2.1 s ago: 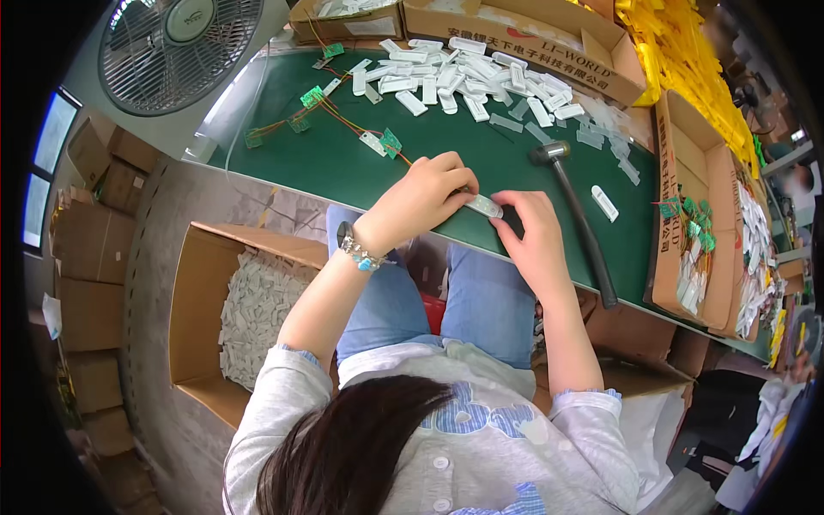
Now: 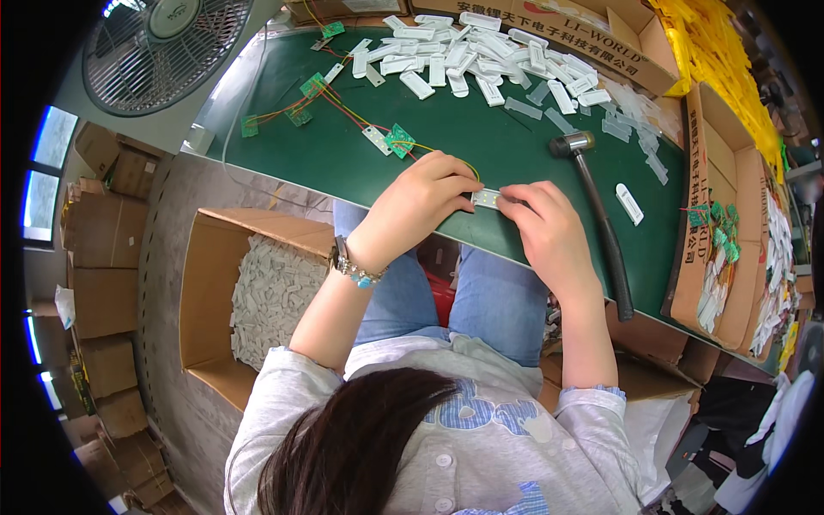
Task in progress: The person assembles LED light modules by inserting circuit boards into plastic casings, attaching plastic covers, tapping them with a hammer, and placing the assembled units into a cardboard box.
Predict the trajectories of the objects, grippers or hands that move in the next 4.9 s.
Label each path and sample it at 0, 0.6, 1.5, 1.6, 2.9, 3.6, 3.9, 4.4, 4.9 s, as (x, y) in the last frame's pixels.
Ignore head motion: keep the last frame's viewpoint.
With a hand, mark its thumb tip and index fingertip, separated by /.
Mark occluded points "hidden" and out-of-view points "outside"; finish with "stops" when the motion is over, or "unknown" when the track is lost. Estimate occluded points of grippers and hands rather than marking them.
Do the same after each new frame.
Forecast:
black-handled mallet hammer: (597, 212) (597, 212) (597, 212) (597, 212) (597, 212) (594, 239) (584, 243) (598, 226) (584, 203)
white plastic casing: (489, 198) (491, 198) (501, 202) (503, 203) stops
translucent plastic cover: hidden hidden (574, 197) (563, 211) (504, 205) stops
left hand: (466, 209)/(476, 188) (470, 207)/(479, 189) (473, 207)/(481, 191) (475, 207)/(482, 190) (480, 217)/(483, 195) (481, 211)/(483, 190) (482, 213)/(485, 189) (481, 214)/(473, 169) (484, 216)/(479, 167)
right hand: (513, 220)/(505, 203) (514, 223)/(508, 206) (587, 211)/(586, 191) (570, 229)/(571, 209) (573, 229)/(593, 204) (610, 311)/(619, 291) (596, 314)/(606, 294) (594, 297)/(605, 278) (607, 269)/(619, 249)

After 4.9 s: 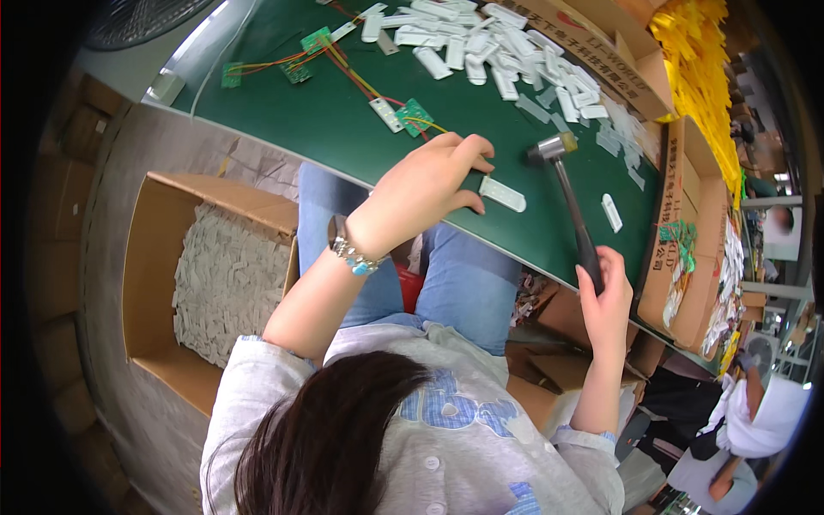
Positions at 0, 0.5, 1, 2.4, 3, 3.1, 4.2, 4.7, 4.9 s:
black-handled mallet hammer: (572, 206) (591, 189) stops
green circuit board wired to an LED strip: (413, 117) (401, 111) (591, 120) hidden hidden hidden hidden hidden hidden
green circuit board wired to an LED strip: (317, 40) (317, 40) (317, 40) (332, 62) (326, 65) (329, 64) (392, 129) (398, 155) (396, 160)
white plastic casing: (503, 194) (496, 138) (673, 142) hidden hidden hidden hidden hidden hidden
white plastic casing: hidden hidden hidden hidden (517, 127) (512, 157) (514, 205) (507, 205) (507, 205)
translucent plastic cover: (503, 194) (496, 138) (673, 142) hidden hidden hidden hidden hidden hidden
left hand: (477, 207)/(481, 158) (398, 135)/(409, 117) (427, 136)/(441, 94) (406, 116)/(417, 105) (396, 135)/(415, 119) (397, 132)/(415, 116) (486, 178)/(479, 169) (493, 193)/(485, 186) (482, 199)/(482, 193)
right hand: (581, 267)/(594, 250) (512, 173)/(508, 149) (676, 169)/(688, 146) (546, 102)/(543, 89) (525, 140)/(529, 134) (523, 171)/(527, 163) (524, 220)/(542, 184) (520, 231)/(516, 202) (520, 232)/(513, 205)

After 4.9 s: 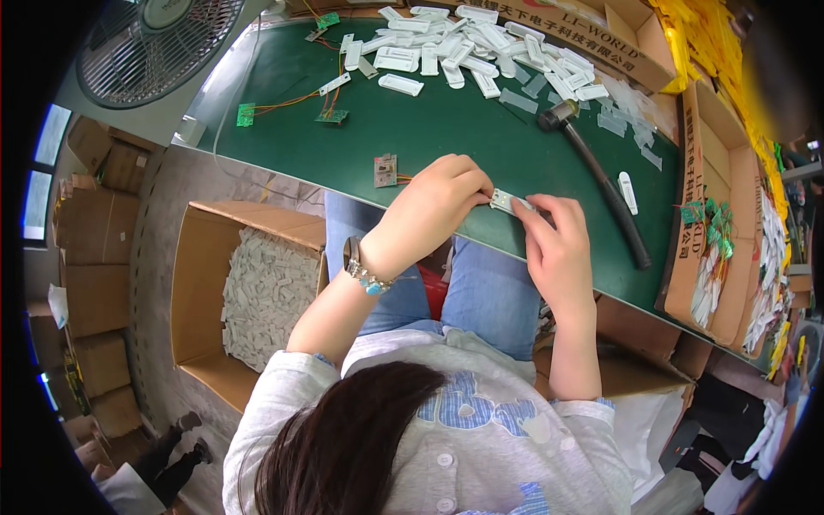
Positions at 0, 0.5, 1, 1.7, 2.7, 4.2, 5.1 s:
green circuit board wired to an LED strip: (385, 170) (380, 193) (375, 201) (402, 155) (417, 147) stops
translucent plastic cover: hidden hidden hidden hidden (618, 129) (612, 153) (506, 205)
left hand: (483, 199)/(481, 193) (476, 205)/(479, 198) (470, 217)/(479, 210) (479, 211)/(486, 189) (495, 211)/(505, 192) (492, 214)/(504, 184) (491, 219)/(503, 181)
right hand: (530, 230)/(516, 201) (522, 236)/(514, 208) (515, 235)/(513, 210) (523, 226)/(514, 203) (614, 135)/(617, 124) (620, 175)/(609, 155) (531, 227)/(518, 205)

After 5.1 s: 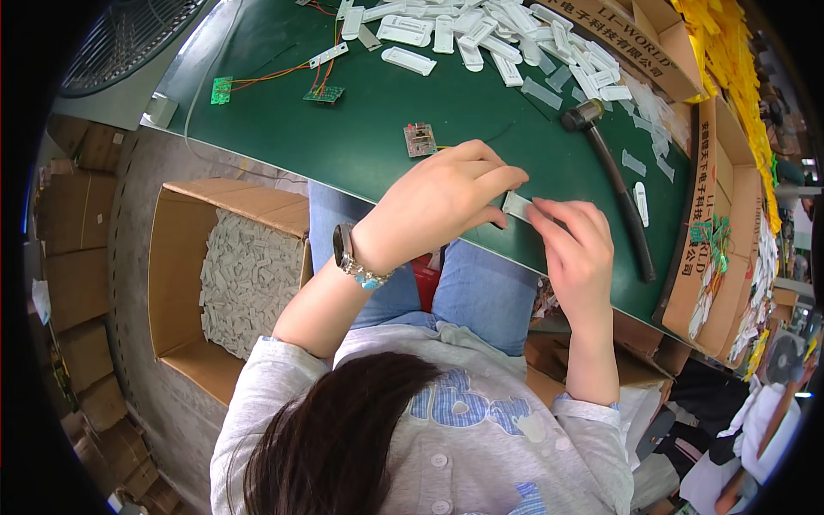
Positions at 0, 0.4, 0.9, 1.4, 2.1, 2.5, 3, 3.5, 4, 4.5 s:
black-handled mallet hammer: (613, 180) (613, 180) (614, 194) (697, 278) (639, 250) (628, 212) (621, 217) (613, 223) stops
green circuit board wired to an LED strip: (420, 139) (418, 138) (426, 134) (424, 131) (427, 134) (427, 134) (431, 132) (728, 264) hidden hidden
white plastic casing: (519, 206) (528, 211) (534, 207) (532, 205) (532, 206) (532, 206) (567, 153) (704, 289) hidden hidden
white plastic casing: (408, 61) (408, 61) (408, 61) (408, 61) (408, 61) (408, 61) (408, 61) (417, 62) (479, 152) (465, 166)
translucent plastic cover: (518, 206) (528, 211) (534, 207) (532, 205) (532, 206) (532, 206) (567, 153) (704, 289) hidden hidden
left hand: (501, 221)/(519, 182) (497, 220)/(513, 193) (505, 214)/(516, 190) (503, 215)/(515, 188) (504, 215)/(521, 151) (504, 217)/(523, 154) (409, 140)/(417, 120) (402, 91)/(415, 67) (457, 162)/(462, 148) (450, 165)/(458, 152)
right hand: (542, 232)/(532, 209) (612, 228)/(629, 206) (620, 247)/(611, 235) (624, 332)/(639, 311) (603, 323)/(616, 301) (628, 282)/(644, 261) (583, 191)/(575, 161) (708, 281)/(722, 267) (597, 106)/(598, 99) (517, 120)/(527, 100)

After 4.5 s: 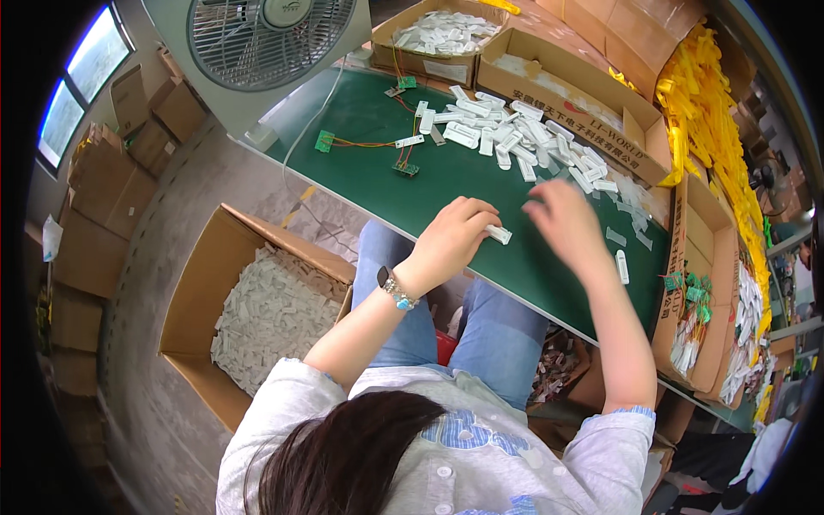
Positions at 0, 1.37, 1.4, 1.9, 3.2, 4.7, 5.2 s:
green circuit board wired to an LED strip: (324, 142) (427, 193) (432, 198) (438, 207) (453, 205) (475, 201) (474, 201)
white plastic casing: (497, 233) (530, 260) (530, 261) (526, 261) (524, 259) (533, 264) (534, 264)
translucent plastic cover: (615, 237) (615, 237) (615, 237) (615, 237) (615, 237) (618, 239) (562, 271)
left hand: (485, 235)/(492, 225) (503, 225)/(507, 216) (508, 234)/(511, 225) (508, 255)/(510, 249) (505, 263)/(517, 245) (514, 265)/(527, 249) (514, 267)/(527, 236)
right hand: (534, 208)/(542, 194) (538, 273)/(545, 249) (538, 274)/(545, 248) (534, 282)/(530, 264) (533, 280)/(528, 265) (626, 248)/(631, 239) (574, 290)/(570, 276)

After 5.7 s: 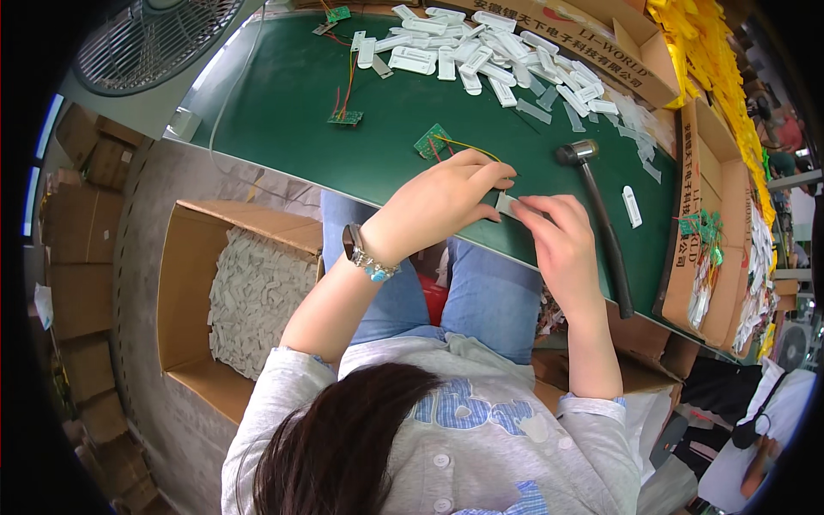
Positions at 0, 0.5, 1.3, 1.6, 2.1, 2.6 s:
black-handled mallet hammer: (603, 219) (603, 219) (661, 247) (644, 248) (586, 221) (603, 209)
left hand: (494, 216)/(509, 175) (493, 217)/(510, 193) (495, 216)/(509, 192) (496, 216)/(508, 190) (498, 217)/(497, 169) (485, 195)/(500, 176)
right hand: (533, 229)/(517, 204) (531, 231)/(516, 207) (620, 295)/(632, 283) (611, 303)/(623, 291) (597, 282)/(610, 266) (520, 223)/(518, 195)

